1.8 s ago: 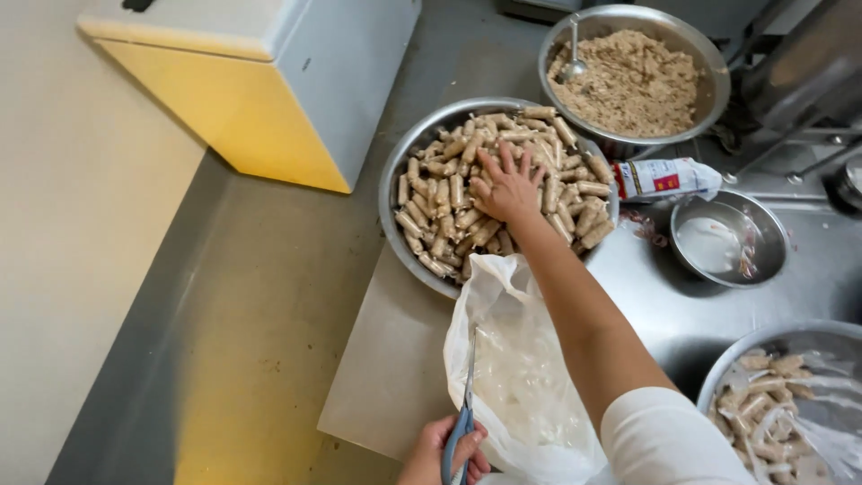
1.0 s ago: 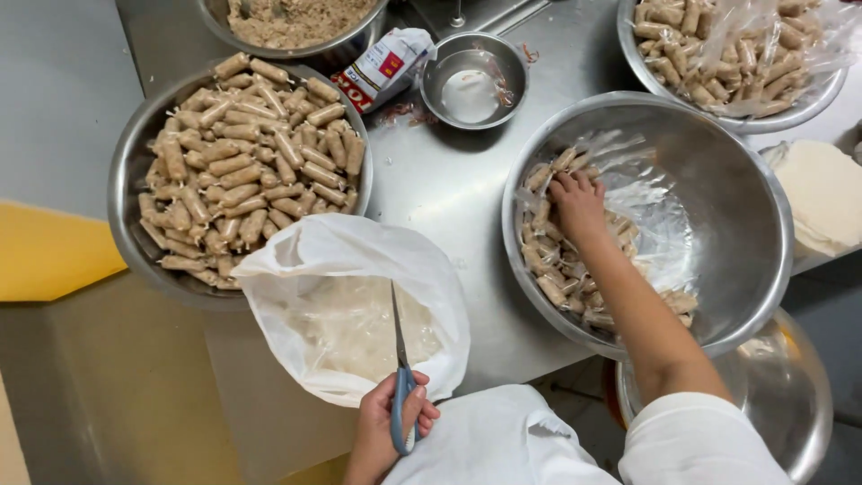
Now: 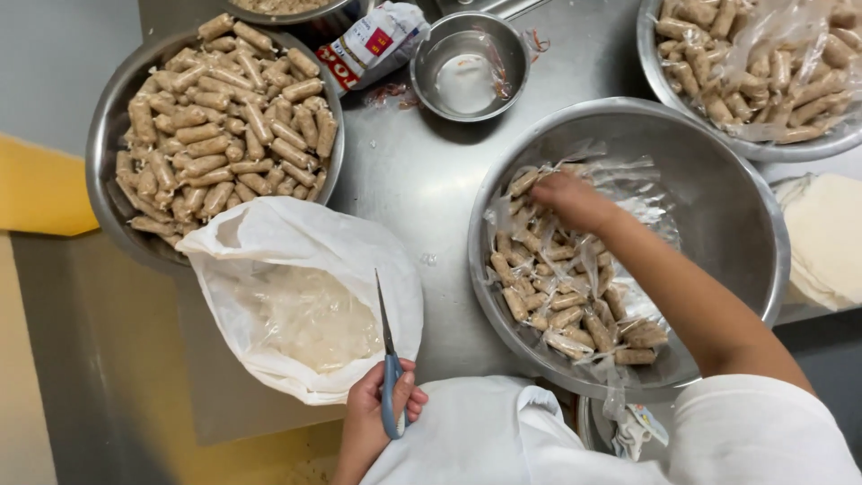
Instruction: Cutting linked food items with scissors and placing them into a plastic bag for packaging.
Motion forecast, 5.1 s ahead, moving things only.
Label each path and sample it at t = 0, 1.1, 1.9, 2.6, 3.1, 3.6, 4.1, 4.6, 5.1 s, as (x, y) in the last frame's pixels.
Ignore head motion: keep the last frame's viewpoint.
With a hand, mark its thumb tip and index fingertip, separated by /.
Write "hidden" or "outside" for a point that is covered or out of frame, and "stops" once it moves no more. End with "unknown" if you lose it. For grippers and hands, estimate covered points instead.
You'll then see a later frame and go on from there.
blue-handled scissors: (391, 356) (417, 340) (424, 333) (386, 356) (310, 405) (300, 400) (303, 399) (302, 408) (312, 405)
bunch of plastic-wrapped sausages: (552, 186) (576, 187) (634, 169) (452, 222) (333, 320) (328, 323) (333, 327) (336, 330) (331, 337)
left hand: (409, 372)/(417, 373) (437, 359)/(437, 358) (441, 353)/(441, 350) (392, 393)/(388, 390) (313, 452)/(321, 430) (304, 438)/(313, 432) (309, 437)/(316, 433) (305, 446)/(313, 441) (314, 448)/(318, 439)
right hand: (540, 210)/(530, 204) (575, 191)/(569, 183) (612, 184)/(614, 153) (443, 255)/(425, 214) (350, 358)/(303, 327) (339, 361)/(313, 320) (344, 356)/(317, 313) (342, 358)/(333, 329) (340, 361)/(329, 335)

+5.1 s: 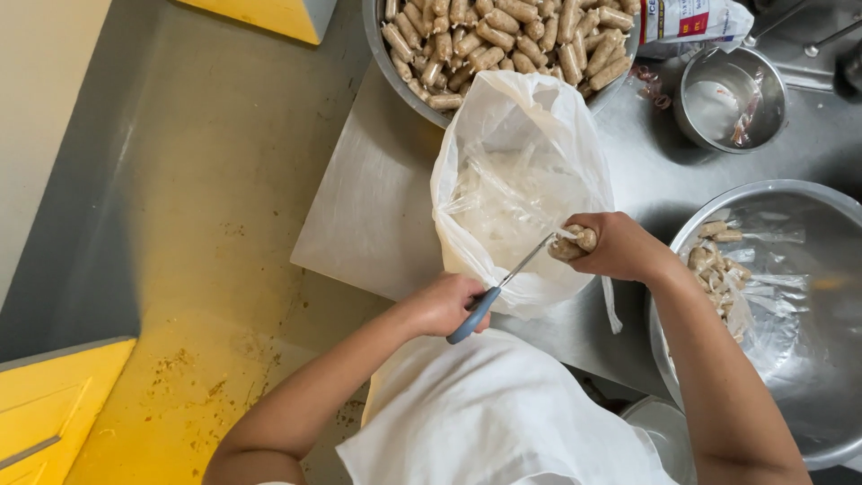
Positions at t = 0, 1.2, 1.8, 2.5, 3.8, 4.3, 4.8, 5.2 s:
blue-handled scissors: (497, 290) (490, 280) (544, 291) (538, 281) (519, 274) (429, 234) (403, 212) (438, 207)
bunch of plastic-wrapped sausages: (572, 242) (581, 215) (616, 187) (614, 194) (612, 206) hidden hidden hidden
left hand: (483, 326)/(482, 321) (490, 314)/(490, 315) (550, 321)/(552, 331) (545, 305)/(544, 317) (526, 293)/(531, 305) (442, 253)/(447, 262) (419, 227)/(426, 234) (453, 230)/(456, 232)
right hand: (575, 267)/(562, 240) (548, 239)/(554, 214) (616, 174)/(613, 169) (613, 179)/(610, 175) (608, 187)/(617, 203) (460, 8)/outside (435, 5)/outside (733, 218)/(736, 212)

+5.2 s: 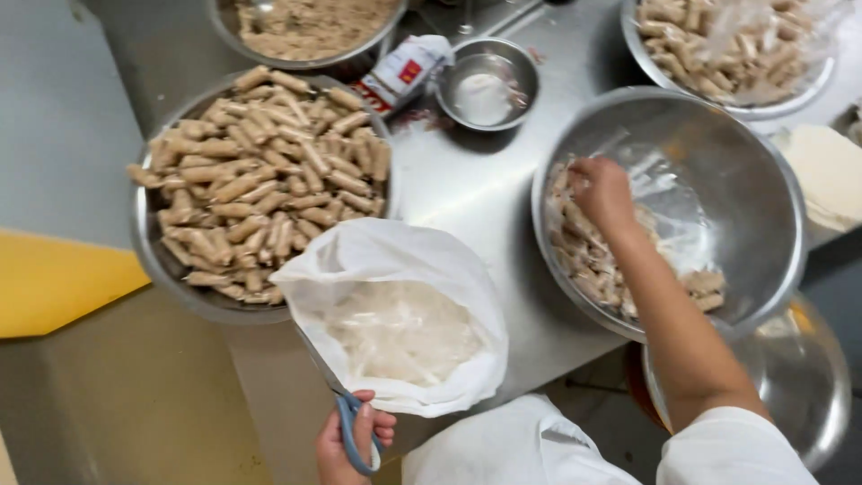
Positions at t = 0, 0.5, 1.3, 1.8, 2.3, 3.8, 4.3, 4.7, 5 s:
blue-handled scissors: (342, 396) (422, 379) (604, 296) (596, 265) (627, 259) (560, 307) (555, 312) (565, 315) (576, 318)
bunch of plastic-wrapped sausages: hidden (620, 197) (703, 243) (664, 266) (708, 269) (754, 248) (764, 235) (716, 246) (714, 252)
left hand: (368, 404)/(374, 396) (449, 389)/(450, 382) (630, 318)/(603, 280) (643, 283)/(618, 267) (675, 282)/(648, 255) (595, 327)/(575, 307) (585, 330)/(567, 312) (591, 335)/(573, 318) (598, 337)/(577, 315)
right hand: (564, 180)/(562, 172) (606, 227)/(599, 219) (704, 245)/(674, 228) (680, 257)/(647, 221) (719, 261)/(678, 221) (757, 264)/(714, 231) (771, 255)/(724, 212) (719, 271)/(700, 225) (725, 267)/(709, 242)

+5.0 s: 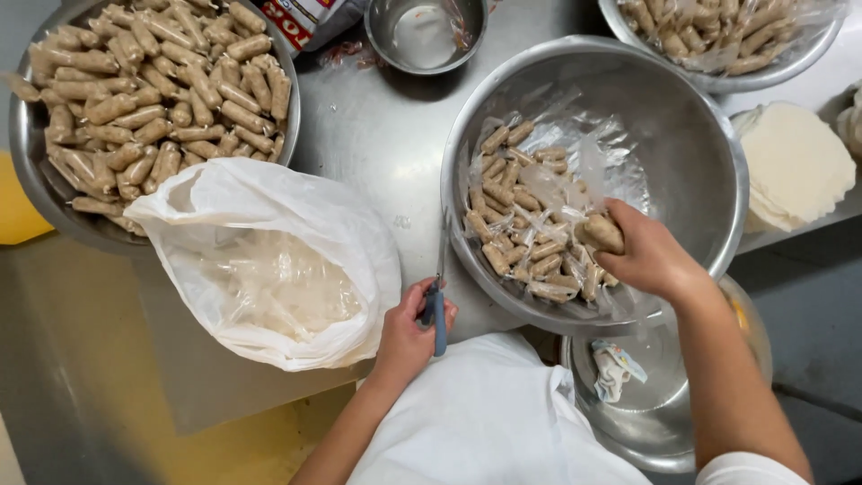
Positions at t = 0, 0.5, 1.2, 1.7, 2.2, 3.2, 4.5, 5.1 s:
blue-handled scissors: (439, 286) (471, 249) (462, 214) (416, 317) (327, 343) (274, 362) (280, 378) (284, 361)
bunch of plastic-wrapped sausages: (601, 233) (632, 182) (533, 237) (499, 197) (336, 264) (281, 294) (296, 219) (284, 244)
left hand: (455, 308)/(444, 283) (485, 278)/(473, 247) (490, 245)/(472, 212) (428, 354)/(416, 326) (342, 377)/(336, 371) (283, 404)/(284, 391) (294, 412)/(310, 405) (302, 395)/(314, 388)
right hand: (607, 251)/(600, 222) (620, 213)/(626, 170) (532, 249)/(520, 229) (478, 232)/(482, 168) (336, 284)/(316, 232) (292, 308)/(233, 246) (276, 215)/(287, 178) (260, 241)/(273, 194)

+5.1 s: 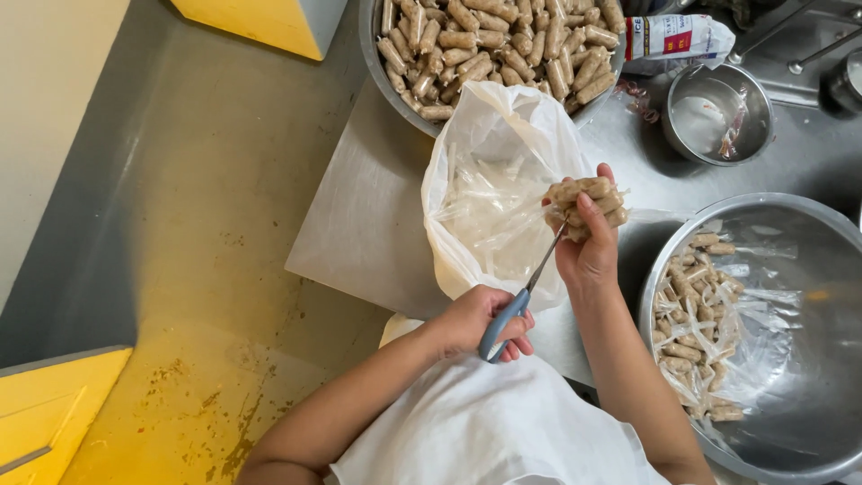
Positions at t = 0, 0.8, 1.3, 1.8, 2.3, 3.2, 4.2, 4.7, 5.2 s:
blue-handled scissors: (525, 291) (521, 288) (516, 283) (520, 280) (495, 284) (545, 228) (510, 297) (481, 275) (447, 263)
bunch of plastic-wrapped sausages: (585, 205) (578, 213) (589, 211) (588, 215) (589, 214) (526, 325) (576, 227) (548, 236) hidden
left hand: (531, 328)/(528, 328) (529, 318)/(527, 323) (523, 310)/(519, 316) (529, 306)/(529, 316) (503, 317)/(499, 318) (547, 276)/(550, 244) (500, 338)/(494, 332) (487, 308)/(483, 314) (458, 289)/(459, 292)
right hand: (582, 190)/(606, 163) (585, 200)/(601, 171) (596, 194)/(615, 172) (594, 203)/(620, 184) (571, 222)/(618, 175) (528, 353)/(499, 313) (579, 235)/(603, 180) (562, 239)/(570, 187) unknown

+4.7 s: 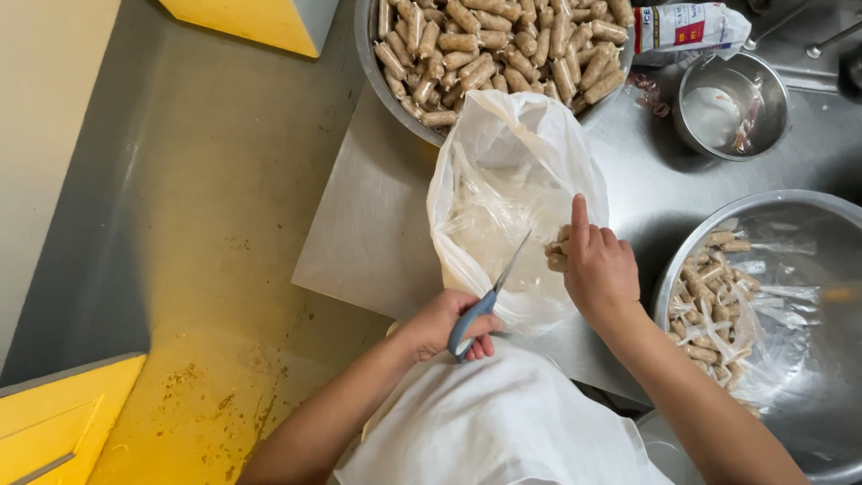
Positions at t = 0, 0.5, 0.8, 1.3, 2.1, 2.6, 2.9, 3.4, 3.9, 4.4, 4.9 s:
blue-handled scissors: (493, 292) (458, 281) (522, 285) (569, 313) (600, 317) (618, 322) (618, 316) (605, 320) (537, 312) (527, 319) (502, 317)
bunch of plastic-wrapped sausages: hidden hidden hidden (705, 284) (732, 252) (728, 277) (841, 308) (699, 291) (729, 289) (625, 246) (580, 257)
left hand: (501, 327)/(496, 333) (470, 308)/(470, 310) (527, 313)/(525, 318) (578, 337)/(574, 341) (609, 344)/(604, 345) (625, 347)/(619, 345) (628, 345)/(618, 342) (615, 353)/(606, 340) (550, 349)/(543, 333) (529, 361)/(510, 339) (496, 351)/(490, 350)

